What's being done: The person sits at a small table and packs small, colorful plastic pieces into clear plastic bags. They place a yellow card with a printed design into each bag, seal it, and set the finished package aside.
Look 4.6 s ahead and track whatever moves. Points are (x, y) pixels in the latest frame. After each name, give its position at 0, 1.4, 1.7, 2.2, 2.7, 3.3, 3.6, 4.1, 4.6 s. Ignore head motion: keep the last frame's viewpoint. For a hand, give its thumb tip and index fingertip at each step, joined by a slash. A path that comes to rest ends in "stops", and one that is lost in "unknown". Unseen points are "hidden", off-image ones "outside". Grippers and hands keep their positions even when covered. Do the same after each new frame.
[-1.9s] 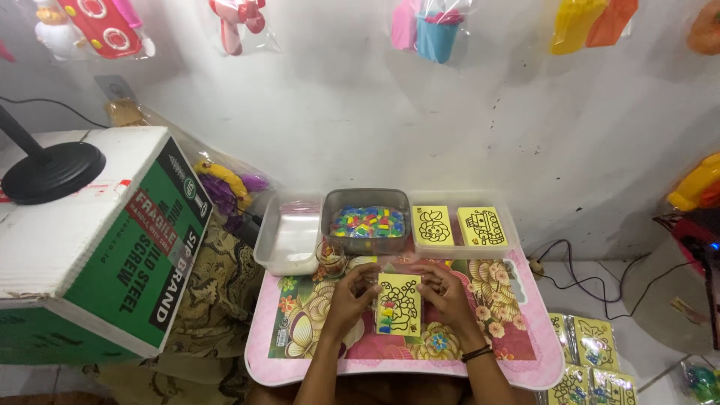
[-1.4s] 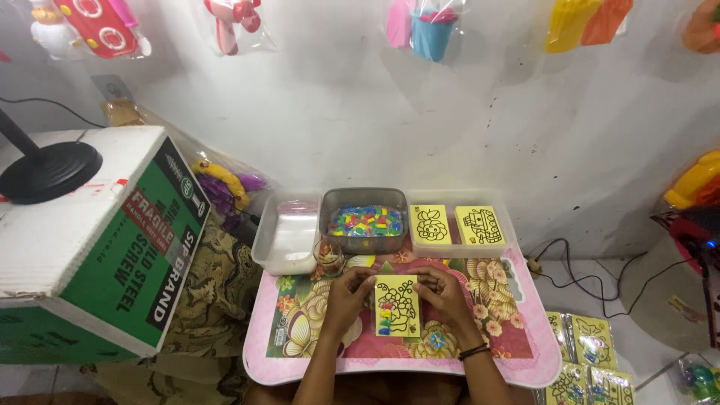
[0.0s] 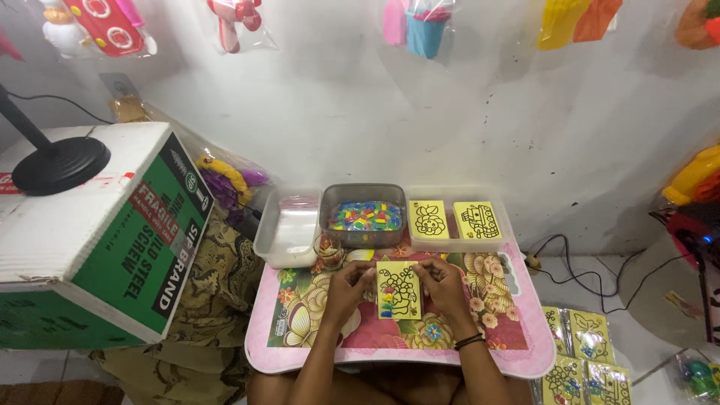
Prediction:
bagged yellow picture card with colorful pieces: (398, 290) (395, 282) (395, 284) (396, 286) (395, 283) (397, 280) (406, 276) (440, 266) (618, 323)
left hand: (372, 269)/(377, 265) (372, 270)/(375, 280) (374, 271)/(371, 286) stops
right hand: (414, 267)/(415, 267) (421, 266)/(420, 264) (417, 265)/(415, 267) (417, 266)/(416, 269) (418, 265)/(418, 267) (415, 267)/(415, 264) (424, 260)/(424, 258) (460, 256)/(462, 254) (652, 323)/(654, 325)

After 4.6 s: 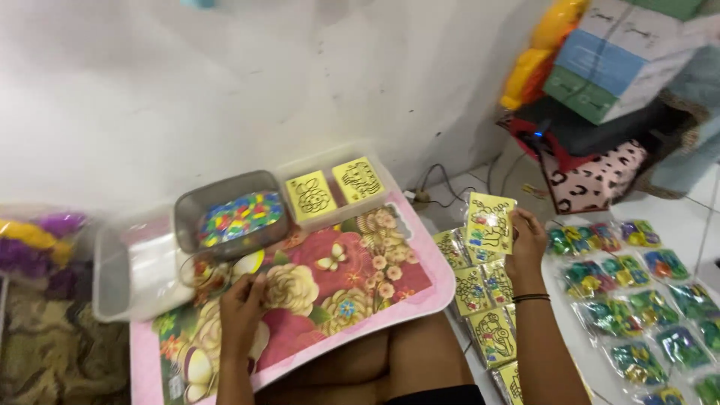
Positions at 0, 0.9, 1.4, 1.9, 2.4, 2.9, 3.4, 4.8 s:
bagged yellow picture card with colorful pieces: (491, 223) (468, 237) (455, 238) hidden hidden hidden hidden hidden
left hand: (262, 277)/(266, 295) (252, 280)/(259, 297) (252, 275)/(262, 288) (262, 280)/(267, 299) (263, 281)/(270, 294) (259, 276)/(261, 297) (235, 282)/(241, 309) (165, 276)/(161, 301)
right hand: (512, 213)/(514, 214) (480, 225)/(478, 227) (460, 234)/(462, 222) (467, 215)/(478, 201) (394, 221)/(400, 206) (309, 251)/(300, 235) (316, 262)/(308, 252) (315, 263)/(311, 262)

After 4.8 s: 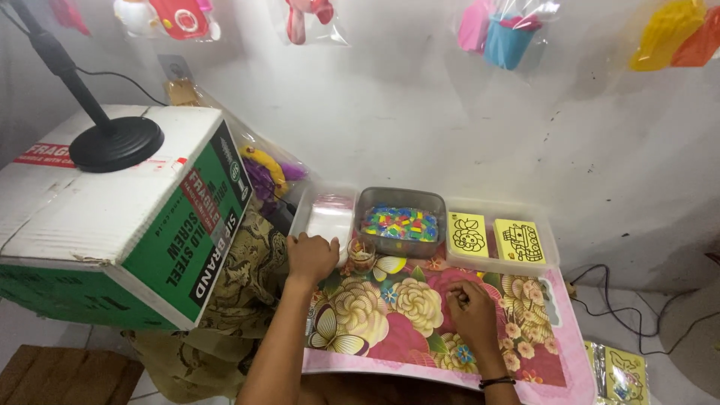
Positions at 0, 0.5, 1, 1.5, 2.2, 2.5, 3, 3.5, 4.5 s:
clear plastic bag: (331, 223) (331, 223) (330, 219) (364, 218) (435, 287) (440, 282) (433, 296) stops
left hand: (337, 239)/(321, 255) (337, 239)/(325, 254) (339, 233)/(336, 217) (355, 232)/(362, 231) (418, 304)/(424, 311) (406, 305)/(423, 311) (413, 284)/(415, 283) (406, 281)/(409, 279) (404, 276)/(395, 293)
right hand: (450, 296)/(447, 293) (450, 295)/(447, 293) (451, 294)/(449, 294) (452, 294)/(448, 293) (456, 291)/(450, 281) (464, 290)/(467, 281) (459, 288)/(466, 287) (466, 286)/(465, 288) (471, 286)/(467, 285)

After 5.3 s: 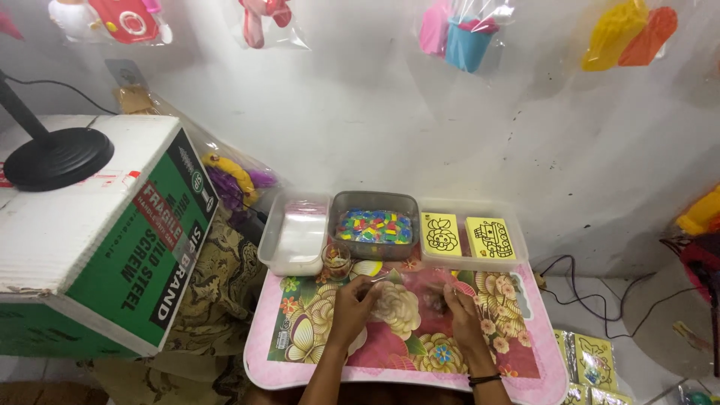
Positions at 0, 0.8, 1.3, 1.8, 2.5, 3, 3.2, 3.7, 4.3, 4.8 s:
clear plastic bag: (405, 292) (397, 287) (395, 286) (394, 284) (389, 282) (391, 286) stops
yellow card with flower drawing: (440, 234) (440, 234) (440, 234) (453, 214) (461, 273) (454, 280) (446, 283) (453, 278) (440, 284) (445, 282)
left hand: (381, 285)/(383, 287) (373, 278)/(375, 285) (368, 275)/(372, 278) (367, 275)/(371, 278) (366, 275)/(368, 281) (369, 277)/(371, 282) stops
right hand: (446, 287)/(426, 283) (478, 257)/(476, 252) (444, 246)/(463, 251) (463, 227)/(472, 224) (477, 273)/(482, 265) (474, 276)/(474, 267) (463, 279)/(461, 268) (469, 277)/(473, 264) (434, 282)/(452, 267) (440, 278)/(460, 266)

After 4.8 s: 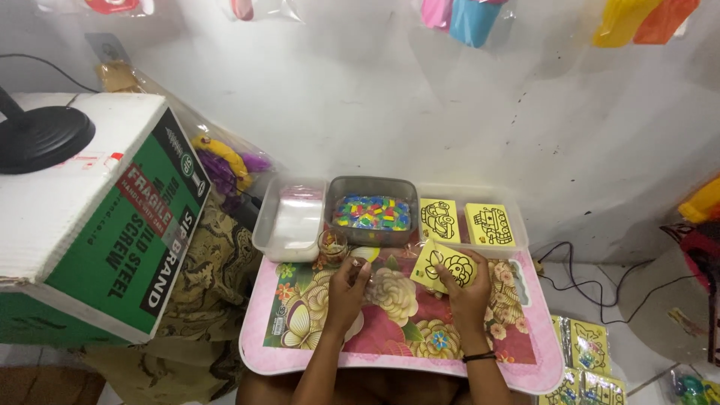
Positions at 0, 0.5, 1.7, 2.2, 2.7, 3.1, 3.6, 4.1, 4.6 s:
yellow card with flower drawing: (443, 269) (442, 274) (442, 273) (438, 273) (425, 274) (413, 280) (403, 279) (397, 281) (387, 281)
left hand: (368, 265)/(370, 273) (361, 264)/(366, 266) (359, 262)/(363, 267) (361, 262)/(364, 263) (365, 262)/(368, 270) (382, 275)/(381, 267) stops
right hand: (439, 265)/(459, 253) (432, 268)/(458, 252) (447, 267)/(476, 246) (437, 270)/(466, 246) (440, 272)/(456, 250) (437, 279)/(438, 251) (426, 277)/(437, 256) (430, 277)/(439, 258) (424, 281)/(427, 261)

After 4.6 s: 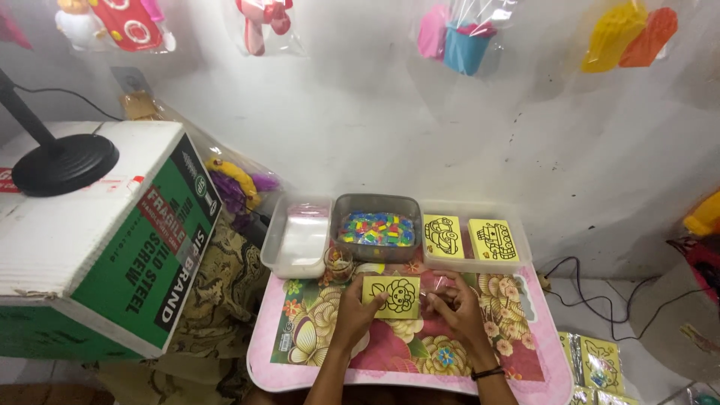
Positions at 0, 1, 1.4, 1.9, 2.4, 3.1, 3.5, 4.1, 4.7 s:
clear plastic bag: (401, 297) (399, 296) (390, 291) (387, 290) (387, 288) (389, 290) (398, 296) stops
small packet of colorful pieces: hidden hidden hidden hidden (375, 230) (466, 259) (438, 289) (440, 296) (436, 297)
left hand: (388, 292)/(383, 281) (377, 283)/(379, 280) (369, 280)/(373, 276) (370, 275)/(373, 264) (369, 274)/(375, 268) (367, 277)/(371, 271) (376, 281)/(380, 280) stops
right hand: (428, 296)/(431, 276) (438, 288)/(445, 273) (457, 246)/(457, 242) (376, 230)/(371, 232) (376, 235)/(392, 239) (467, 260)/(471, 251) (442, 286)/(451, 270) (448, 289)/(456, 274) (440, 289)/(451, 276)

